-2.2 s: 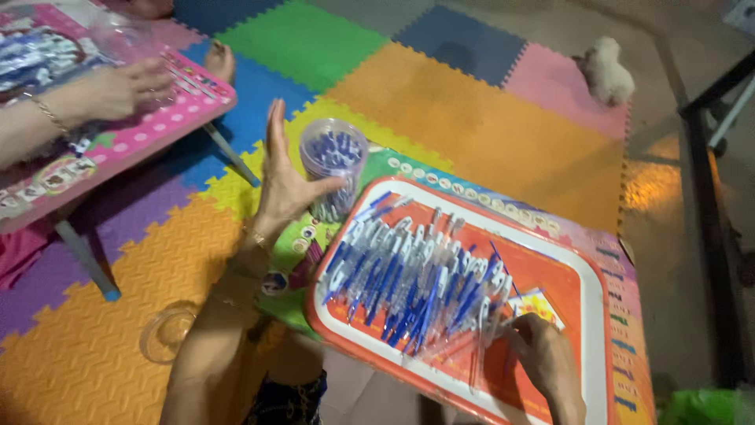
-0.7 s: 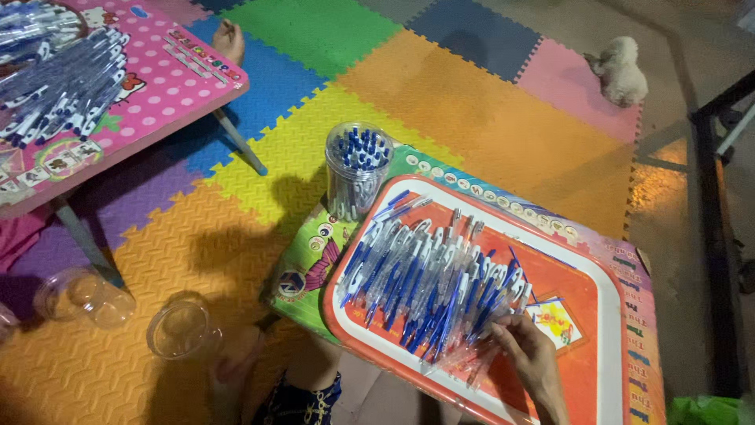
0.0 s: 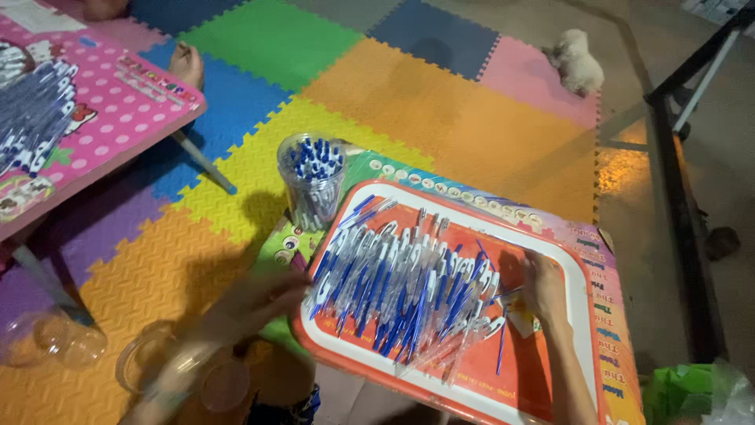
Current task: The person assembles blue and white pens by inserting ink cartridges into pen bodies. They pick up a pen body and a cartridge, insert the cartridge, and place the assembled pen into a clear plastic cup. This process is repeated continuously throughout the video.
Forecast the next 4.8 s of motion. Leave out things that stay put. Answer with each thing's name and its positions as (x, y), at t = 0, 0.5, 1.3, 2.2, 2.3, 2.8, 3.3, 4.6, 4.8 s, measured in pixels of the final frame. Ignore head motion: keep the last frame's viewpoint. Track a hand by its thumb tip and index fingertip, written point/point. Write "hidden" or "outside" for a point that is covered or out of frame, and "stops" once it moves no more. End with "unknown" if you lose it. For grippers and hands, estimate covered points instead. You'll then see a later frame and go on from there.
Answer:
blue and white pen: hidden hidden hidden (315, 169) (315, 150) (391, 207) (515, 312) (483, 291) (483, 300)
left hand: (299, 295)/(312, 285) (334, 203)/(335, 182) (315, 178)/(320, 161) (318, 156)/(316, 148) (317, 128)/(316, 131) (423, 186)/(433, 192) (522, 303)/(535, 292) (489, 275)/(498, 267) (490, 283)/(498, 280)
right hand: (526, 258)/(524, 251) (511, 253)/(512, 249) (503, 326)/(496, 320) (499, 329)/(497, 322) (502, 325)/(501, 322) (504, 287)/(487, 256) (532, 300)/(511, 299) (494, 329)/(511, 333) (512, 339)/(512, 344)

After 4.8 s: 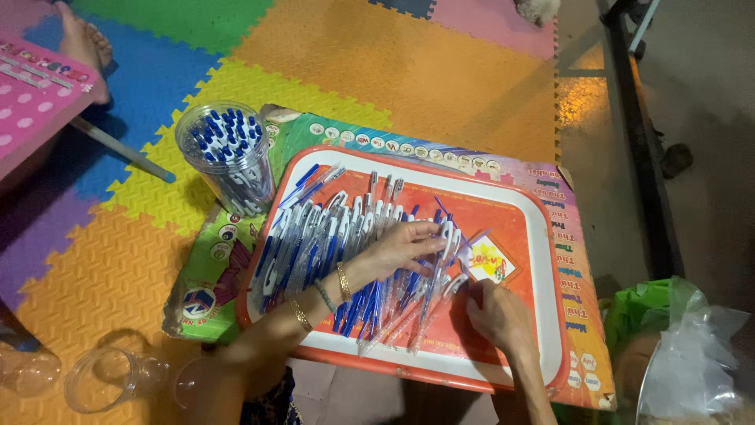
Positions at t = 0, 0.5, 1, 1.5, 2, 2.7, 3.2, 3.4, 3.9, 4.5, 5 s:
blue and white pen: (439, 264) (454, 310) (441, 297) (444, 297) (440, 285) (443, 290) (446, 288) (446, 287) (448, 290) (450, 293) (452, 298)
thin blue ink cartridge: hidden hidden hidden (485, 276) (539, 289) (534, 291) (530, 302) (530, 301) (522, 307) stops
left hand: (443, 246)/(452, 241) (466, 291)/(470, 293) (455, 278)/(458, 279) (455, 279)/(460, 270) (448, 268)/(464, 261) (449, 278)/(466, 267) (448, 279)/(469, 270) (449, 279)/(470, 269) (451, 280)/(471, 272) (451, 283)/(472, 274) (452, 291)/(471, 266)
right hand: (474, 296)/(475, 301) (479, 309)/(476, 303) (470, 312)/(474, 309) (489, 287)/(486, 274) (514, 291)/(522, 264) (484, 285)/(486, 283) (482, 287)/(488, 284) (482, 287)/(488, 284) (476, 290)/(484, 285) stops

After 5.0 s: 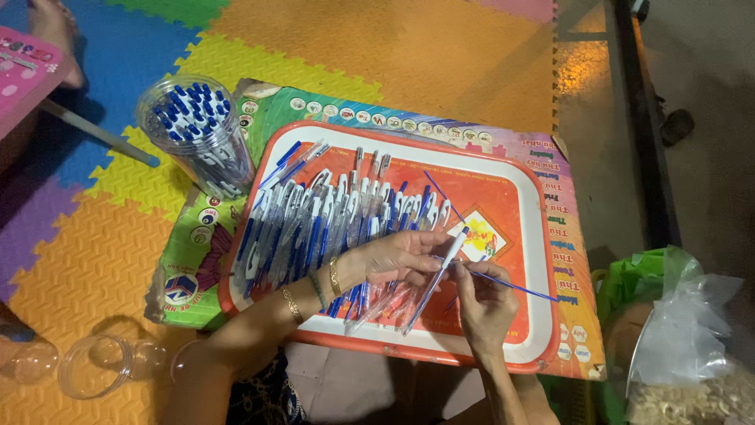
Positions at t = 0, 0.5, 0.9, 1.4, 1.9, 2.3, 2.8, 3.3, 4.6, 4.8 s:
blue and white pen: (438, 276) (440, 280) (448, 276) (450, 273) (441, 272) (447, 276) (460, 276) (466, 270) (436, 247) hidden
thin blue ink cartridge: (513, 286) (505, 292) (504, 296) (511, 279) (498, 274) (480, 262) (507, 259) (491, 234) (492, 241) (490, 184)
blue pen plunger with cartridge: hidden hidden hidden hidden hidden hidden (414, 212) (396, 178) stops
left hand: (438, 269)/(458, 243) (441, 271)/(458, 230) (446, 274)/(455, 231) (444, 248)/(450, 244) (429, 218)/(435, 219) (432, 212)/(440, 216) (404, 185)/(405, 191) (431, 266)/(430, 261) (451, 328)/(457, 296) (440, 317)/(436, 282)
right hand: (458, 269)/(466, 267) (459, 272)/(466, 271) (463, 271)/(467, 271) (463, 263)/(473, 264) (453, 266)/(460, 267) (453, 264)/(459, 259) (462, 270)/(472, 266) (481, 269)/(479, 263) (453, 233)/(460, 238) (461, 186)/(463, 188)

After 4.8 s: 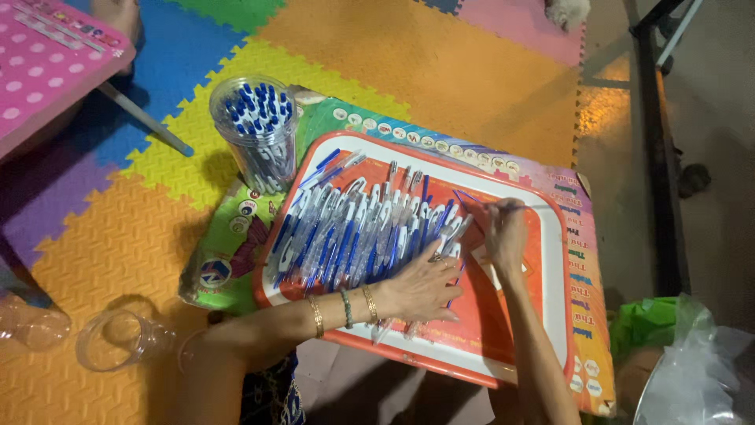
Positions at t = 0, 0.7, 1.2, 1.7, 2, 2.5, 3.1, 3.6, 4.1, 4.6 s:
thin blue ink cartridge: (517, 207) (515, 241) (521, 237) (520, 238) (550, 241) (518, 271) (528, 284) (541, 286) (537, 292) (530, 299)
blue and white pen: hidden hidden hidden (257, 106) (275, 42) (456, 222) (460, 236) (463, 259) (463, 265) (462, 268)
left hand: (458, 328)/(456, 294) (462, 297)/(463, 276) (264, 121)/(255, 114) (254, 68)/(250, 69) outside (459, 179)/(459, 170) (456, 232)/(467, 223) (457, 254)/(467, 241) (459, 261)/(474, 242) (460, 266)/(473, 245)
right hand: (488, 205)/(491, 207) (482, 243)/(487, 246) (494, 239)/(495, 240) (496, 242)/(496, 240) (516, 233)/(517, 237) (459, 262)/(464, 262) (469, 274)/(472, 275) (486, 264)/(492, 262) (482, 267)/(487, 263) (481, 270)/(486, 266)

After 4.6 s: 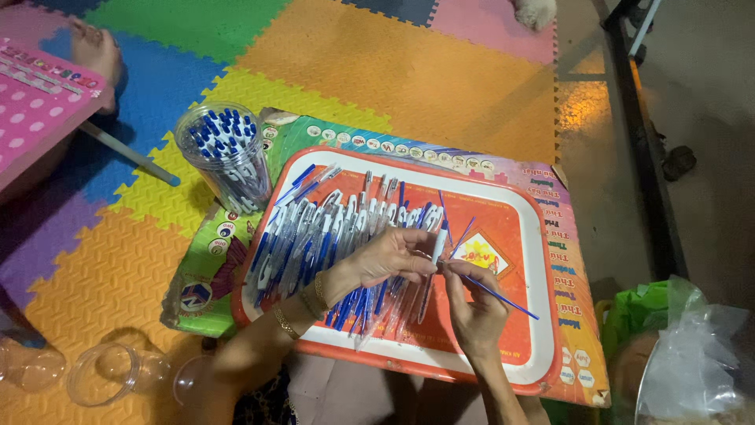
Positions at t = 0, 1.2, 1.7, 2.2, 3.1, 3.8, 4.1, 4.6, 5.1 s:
thin blue ink cartridge: (498, 296) (502, 310) (498, 312) (507, 316) (486, 324) (490, 309) (484, 309) (499, 295) (482, 308)
blue and white pen: (432, 272) (437, 278) (435, 278) (437, 282) (439, 287) (435, 285) (433, 283) (440, 288) (433, 299)
left hand: (431, 270)/(444, 247) (434, 274)/(451, 257) (434, 270)/(446, 256) (433, 269)/(451, 251) (440, 277)/(447, 257) (436, 248)/(440, 242) (435, 237)/(436, 241) (433, 233)/(436, 238) (398, 206)/(400, 206)
right hand: (449, 271)/(453, 267) (453, 279)/(458, 275) (450, 281)/(455, 276) (457, 284)/(462, 282) (449, 286)/(452, 284) (448, 277)/(451, 277) (444, 280)/(447, 278) (450, 285)/(455, 288) (442, 300)/(443, 299)

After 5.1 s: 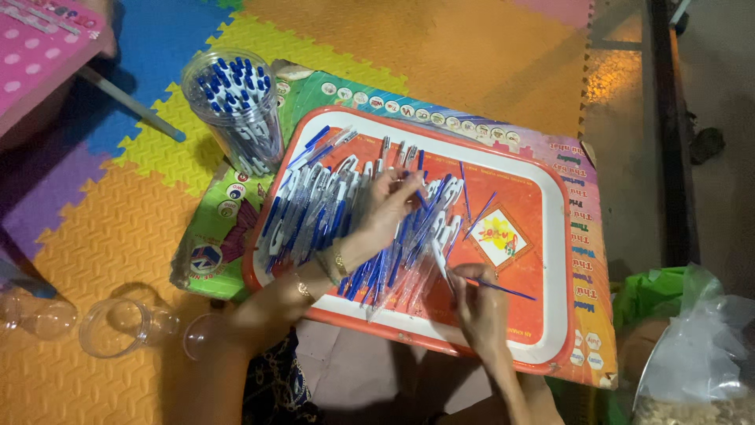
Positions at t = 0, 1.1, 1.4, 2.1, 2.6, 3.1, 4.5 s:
thin blue ink cartridge: (498, 288) (644, 308) (551, 270) (515, 300) (538, 302) (542, 303) (510, 297)
blue and white pen: (447, 275) (569, 329) (506, 283) (479, 260) (479, 260) (479, 260) hidden
blue and white pen: hidden hidden hidden hidden hidden (231, 104) (458, 253)
blue pen plunger with cartridge: (422, 199) (473, 287) (485, 305) (427, 306) (427, 306) (427, 306) hidden
left hand: (418, 177)/(419, 177) (458, 278)/(468, 275) (466, 274)/(477, 281) (441, 250)/(436, 257) (274, 94)/(290, 110) (240, 86)/(228, 72) (462, 224)/(475, 210)
right hand: (456, 277)/(458, 275) (591, 332)/(596, 349) (516, 285)/(515, 286) (479, 298)/(480, 298) (493, 292)/(493, 293) (494, 293)/(496, 290) (453, 281)/(456, 280)

